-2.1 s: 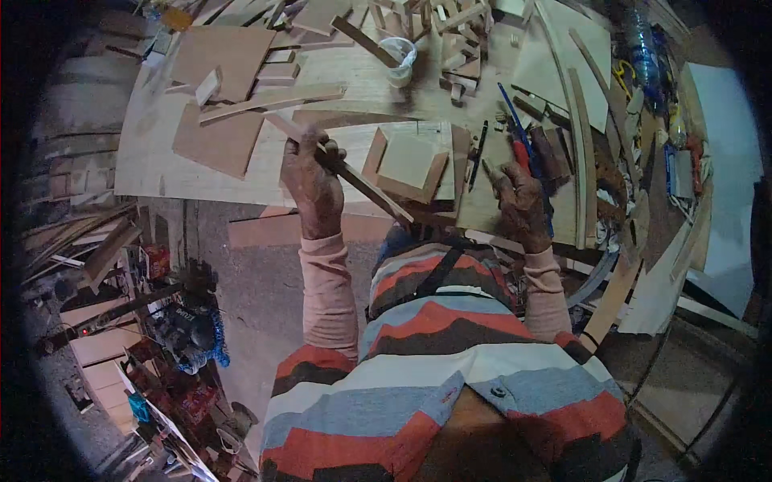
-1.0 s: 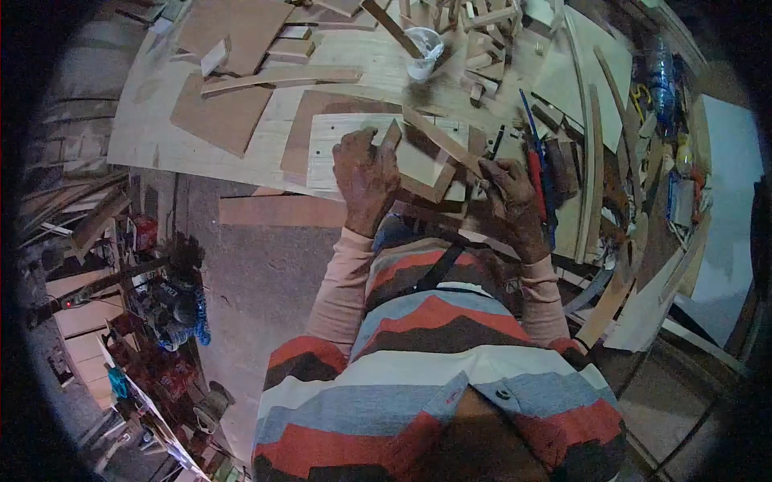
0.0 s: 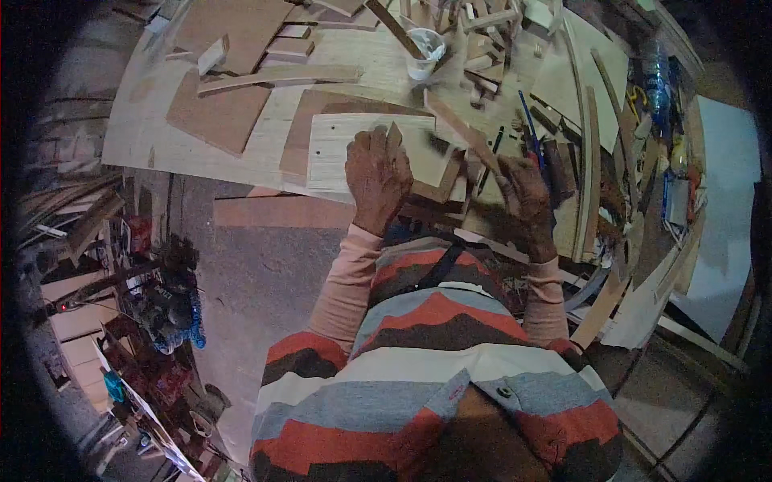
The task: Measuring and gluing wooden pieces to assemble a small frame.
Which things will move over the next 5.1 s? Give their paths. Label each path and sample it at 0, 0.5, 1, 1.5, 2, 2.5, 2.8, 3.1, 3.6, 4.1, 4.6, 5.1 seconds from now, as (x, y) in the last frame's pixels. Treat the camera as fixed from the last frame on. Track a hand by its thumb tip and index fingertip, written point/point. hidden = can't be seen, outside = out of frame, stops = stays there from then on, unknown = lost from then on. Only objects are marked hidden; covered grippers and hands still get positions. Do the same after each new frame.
long thin wooden strip: (470, 139) (477, 147) (456, 151) (453, 152) (452, 152) (455, 147) stops
left hand: (402, 149)/(388, 129) (385, 154)/(360, 126) (384, 148)/(373, 115) (389, 150)/(373, 114) (385, 148)/(370, 110) (384, 146)/(370, 110) (385, 147)/(368, 110) (387, 148)/(362, 109) (390, 149)/(370, 109) (384, 149)/(369, 113) (394, 138)/(369, 111) (397, 140)/(372, 113)
right hand: (501, 178)/(499, 157) (514, 170)/(507, 151) (497, 178)/(490, 151) (489, 184)/(487, 150) (497, 174)/(487, 150) (499, 168)/(487, 141) (498, 168)/(488, 141) (497, 170)/(489, 143) (503, 170)/(488, 142) (497, 169)/(488, 143) (496, 165)/(486, 145) (512, 157)/(513, 140)

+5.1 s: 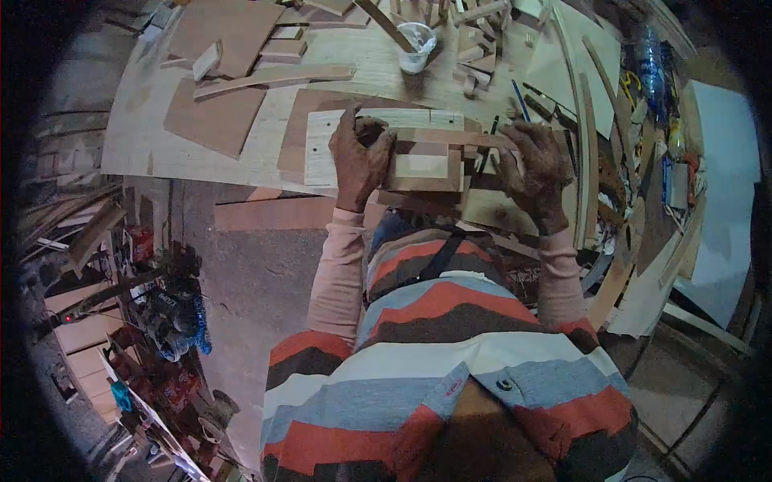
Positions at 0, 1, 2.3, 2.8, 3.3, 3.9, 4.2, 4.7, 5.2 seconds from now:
long thin wooden strip: (456, 137) (467, 138) (468, 131) (485, 136) (496, 136) (506, 146) (507, 151) (505, 140) (512, 149)
small wooden frame with pale backing panel: (422, 163) (424, 169) (427, 165) (436, 167) (442, 162) (443, 155) (446, 163) (448, 153) (456, 150)
left hand: (393, 133)/(366, 108) (389, 139)/(380, 113) (391, 125)/(398, 104) (402, 133)/(406, 109) (410, 127)/(405, 82) (410, 136)/(402, 83) (406, 148)/(392, 97) (407, 154)/(385, 103) (413, 159)/(398, 117)
right hand: (509, 145)/(509, 128) (469, 192)/(472, 195) (437, 180)/(438, 177) (443, 191)/(445, 188) (451, 189)/(451, 186) (520, 209)/(536, 196) (514, 197)/(533, 187) (537, 192)/(557, 180) (492, 172)/(519, 131)

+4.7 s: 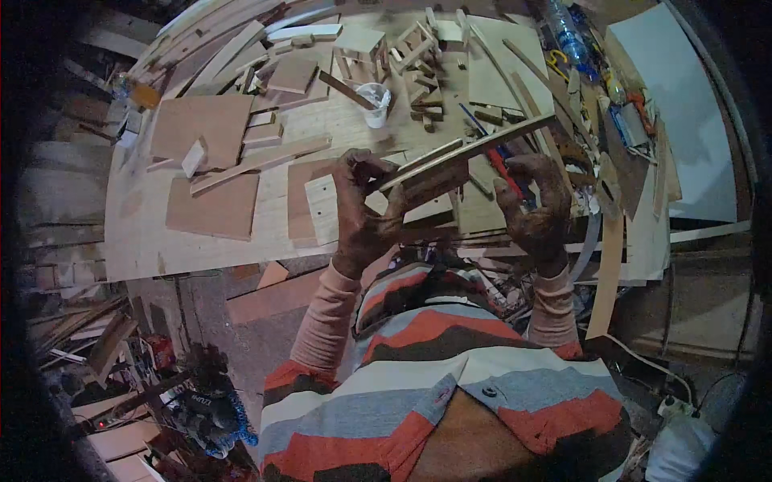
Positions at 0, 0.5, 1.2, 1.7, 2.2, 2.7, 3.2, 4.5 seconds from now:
long thin wooden strip: (468, 151) (475, 154) (488, 166) (493, 141) (490, 125) (481, 130) (456, 133) (463, 137)
small wooden frame with pale backing panel: (431, 176) (436, 170) (438, 165) (440, 126) (431, 111) (437, 92) (426, 78) (428, 72)
left hand: (401, 188)/(374, 153) (406, 190)/(386, 159) (418, 200)/(362, 137) (416, 190)/(357, 141) (401, 175)/(361, 140) (417, 170)/(391, 142) (437, 140)/(437, 125) (444, 132)/(450, 120)
right hand: (506, 179)/(517, 164) (467, 176)/(474, 139) (464, 175)/(461, 150) (478, 152)/(465, 124) (482, 137)/(463, 107) (465, 102)/(462, 98) (453, 85)/(442, 85) (466, 87)/(451, 78)

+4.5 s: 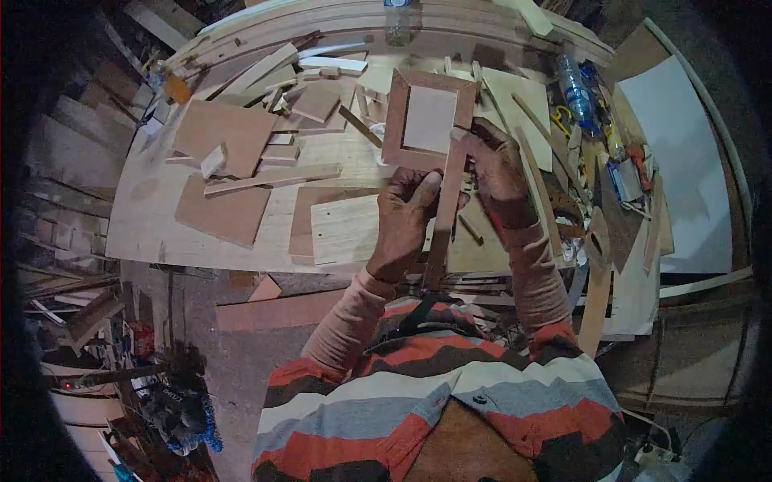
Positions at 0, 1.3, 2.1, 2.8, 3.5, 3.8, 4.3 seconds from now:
left hand: (434, 175)/(442, 165) (441, 180)/(439, 167) (439, 183)/(436, 170) (449, 183)/(443, 171) (452, 181)/(445, 171) (444, 176)/(439, 164) (434, 168)/(438, 166)
right hand: (459, 136)/(449, 127) (453, 138)/(447, 127) (453, 141)/(448, 127) (458, 149)/(451, 138) (452, 159)/(447, 145) (455, 146)/(446, 134) (444, 137)/(440, 138)

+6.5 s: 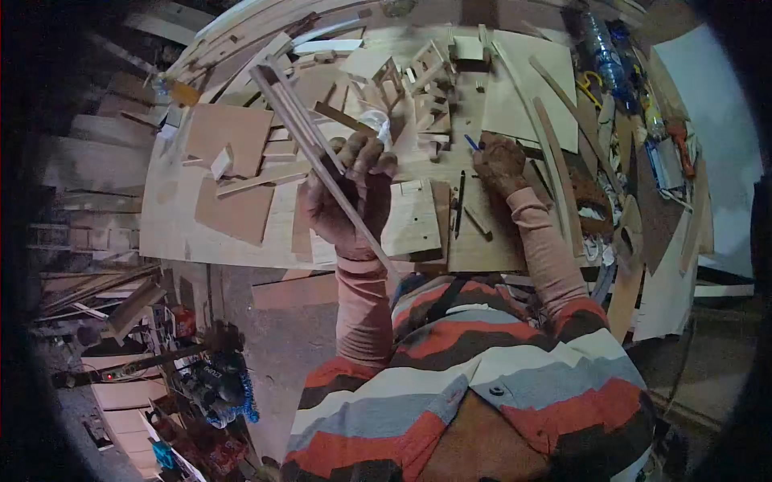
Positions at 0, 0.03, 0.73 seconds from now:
long thin wooden strip: (323, 172) (317, 173) (347, 160)
small wooden frame with pale backing panel: (302, 120) (297, 121) (332, 102)
left hand: (312, 179)/(326, 162) (310, 179)/(323, 163) (331, 167)/(356, 157)
right hand: (474, 154)/(484, 144) (472, 153)/(483, 143) (454, 191)/(469, 186)

